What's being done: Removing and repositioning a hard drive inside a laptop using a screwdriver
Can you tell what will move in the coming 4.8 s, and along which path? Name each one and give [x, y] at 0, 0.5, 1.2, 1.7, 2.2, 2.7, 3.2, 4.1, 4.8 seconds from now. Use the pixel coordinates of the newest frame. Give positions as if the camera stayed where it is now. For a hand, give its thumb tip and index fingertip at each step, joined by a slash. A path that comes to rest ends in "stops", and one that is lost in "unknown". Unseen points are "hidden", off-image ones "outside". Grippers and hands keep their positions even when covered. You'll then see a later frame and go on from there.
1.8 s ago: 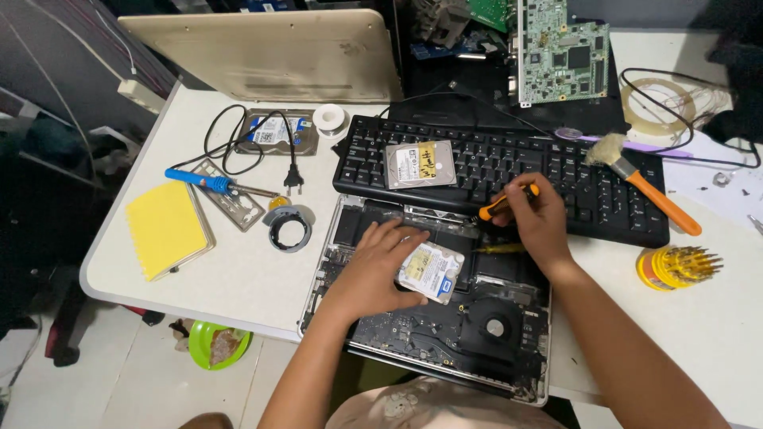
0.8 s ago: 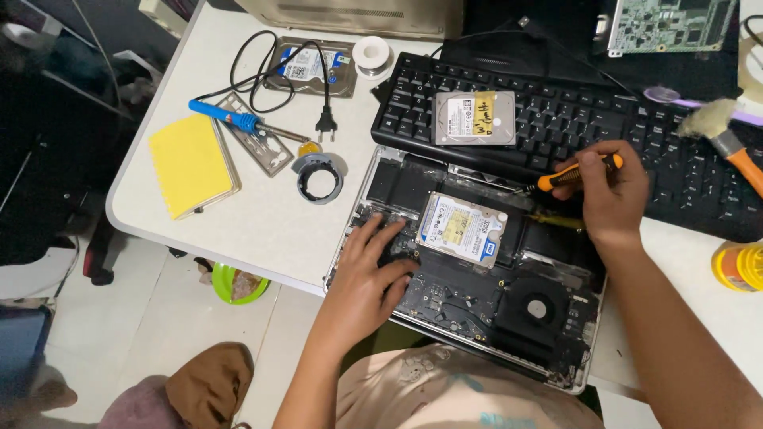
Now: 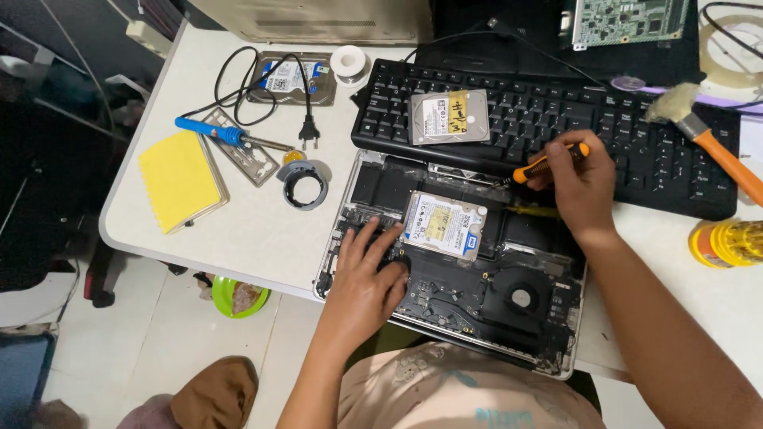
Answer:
left hand: [404, 279]/[405, 275] [401, 283]/[407, 276] [416, 236]/[415, 235] [442, 199]/[445, 195] [450, 199]/[450, 199] [461, 182]/[458, 182] [466, 176]/[460, 175] [458, 191]/[455, 192] [393, 192]/[397, 191]
right hand: [555, 143]/[553, 148] [553, 143]/[551, 148] [550, 144]/[547, 148] [549, 145]/[546, 150] [551, 146]/[547, 149] [550, 143]/[546, 146] [549, 142]/[547, 146] [551, 143]/[547, 148] [547, 137]/[547, 127]

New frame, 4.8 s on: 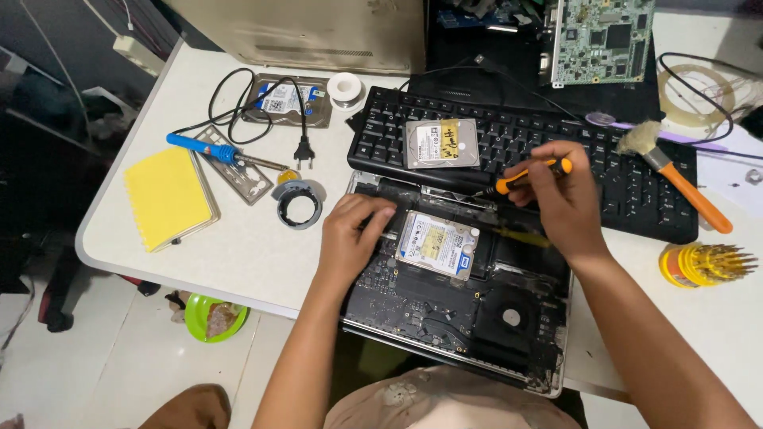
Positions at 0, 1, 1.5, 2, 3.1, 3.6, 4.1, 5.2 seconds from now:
orange and black screwdriver: [527, 178] [464, 185] [461, 188] [467, 187] [468, 201] [465, 205] [463, 204] [470, 200]
left hand: [393, 211]/[396, 210] [431, 260]/[423, 213] stops
right hand: [537, 163]/[537, 154] [456, 199]/[453, 162] [455, 199]/[450, 162] [457, 199]/[458, 150] [486, 200]/[462, 168] [468, 200]/[457, 174] [463, 201]/[459, 176] [481, 200]/[458, 168]

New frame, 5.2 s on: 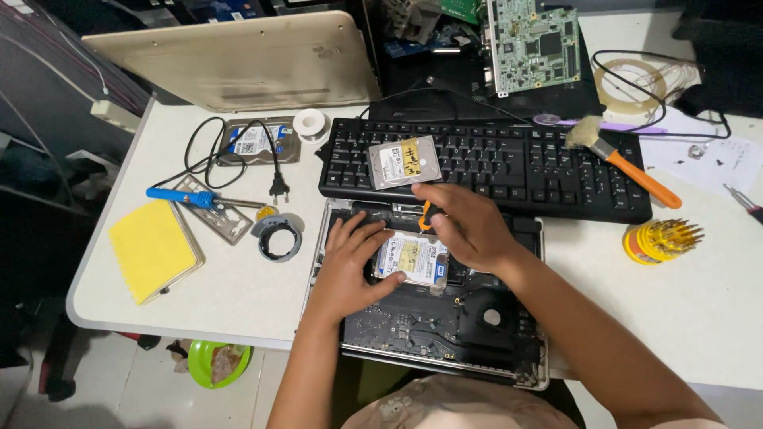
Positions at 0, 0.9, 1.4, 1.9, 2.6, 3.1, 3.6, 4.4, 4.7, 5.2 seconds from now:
right hand: [437, 215]/[413, 188] [431, 217]/[413, 199] [419, 223]/[420, 198] [437, 220]/[418, 193] [429, 219]/[413, 194] [422, 222]/[413, 201] [422, 220]/[411, 196] [429, 219]/[405, 193] [416, 230]/[411, 201] [417, 228]/[408, 199]

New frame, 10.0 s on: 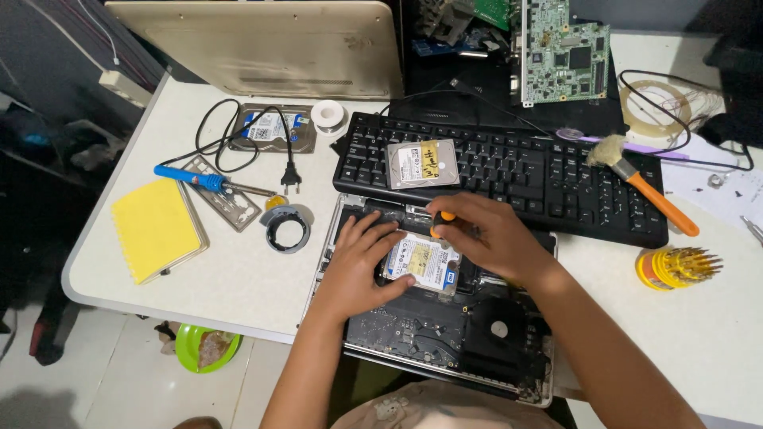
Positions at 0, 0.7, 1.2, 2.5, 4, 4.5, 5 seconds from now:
orange and black screwdriver: [442, 223] [444, 221] [489, 192] [491, 185] stops
left hand: [413, 281]/[406, 236] [414, 281]/[405, 236] [415, 276]/[406, 234] [396, 305]/[396, 303] [386, 273]/[387, 269] stops
right hand: [440, 228]/[427, 201] [436, 225]/[433, 199] [499, 180]/[498, 157] [503, 167]/[500, 157] stops

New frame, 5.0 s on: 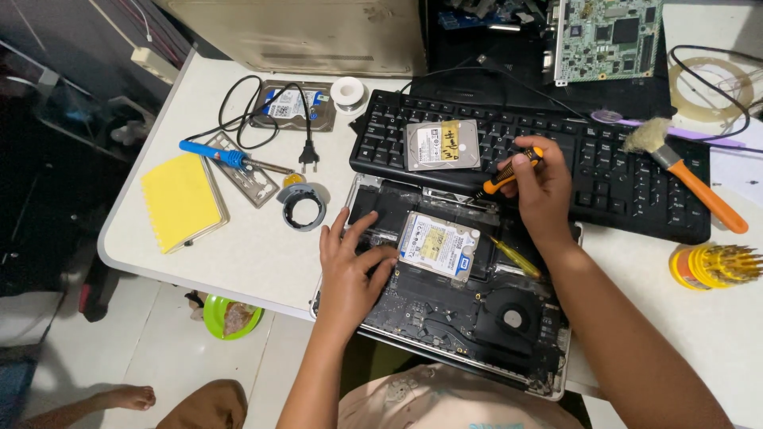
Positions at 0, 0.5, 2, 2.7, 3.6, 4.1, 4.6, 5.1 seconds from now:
orange and black screwdriver: [509, 174] [509, 173] [436, 227] [404, 243] [399, 245] [401, 240] [397, 249] [404, 245]
right hand: [519, 156]/[519, 142] [519, 155]/[519, 142] [434, 237]/[436, 189] [399, 252]/[386, 221] [396, 256]/[377, 227] [402, 244]/[387, 216] [391, 239]/[381, 223] [396, 257]/[389, 237]

